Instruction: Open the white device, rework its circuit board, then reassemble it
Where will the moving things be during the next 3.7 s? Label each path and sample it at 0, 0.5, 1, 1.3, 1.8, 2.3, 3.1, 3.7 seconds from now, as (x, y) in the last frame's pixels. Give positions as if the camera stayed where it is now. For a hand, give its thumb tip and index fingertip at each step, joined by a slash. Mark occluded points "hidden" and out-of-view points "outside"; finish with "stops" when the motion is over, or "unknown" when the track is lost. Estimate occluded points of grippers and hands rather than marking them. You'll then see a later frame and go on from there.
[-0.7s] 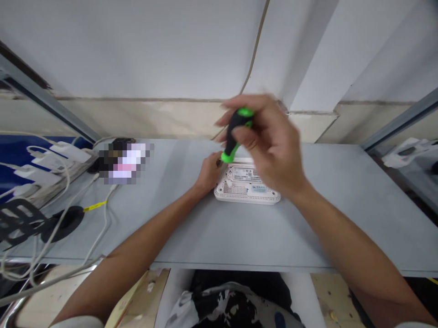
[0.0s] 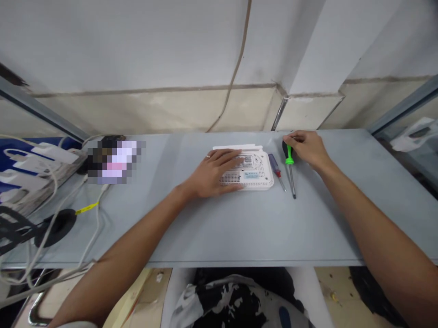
right hand: (284, 139)/(285, 141) (281, 142)/(280, 146) (283, 141)/(280, 145) (275, 151)/(274, 149) stops

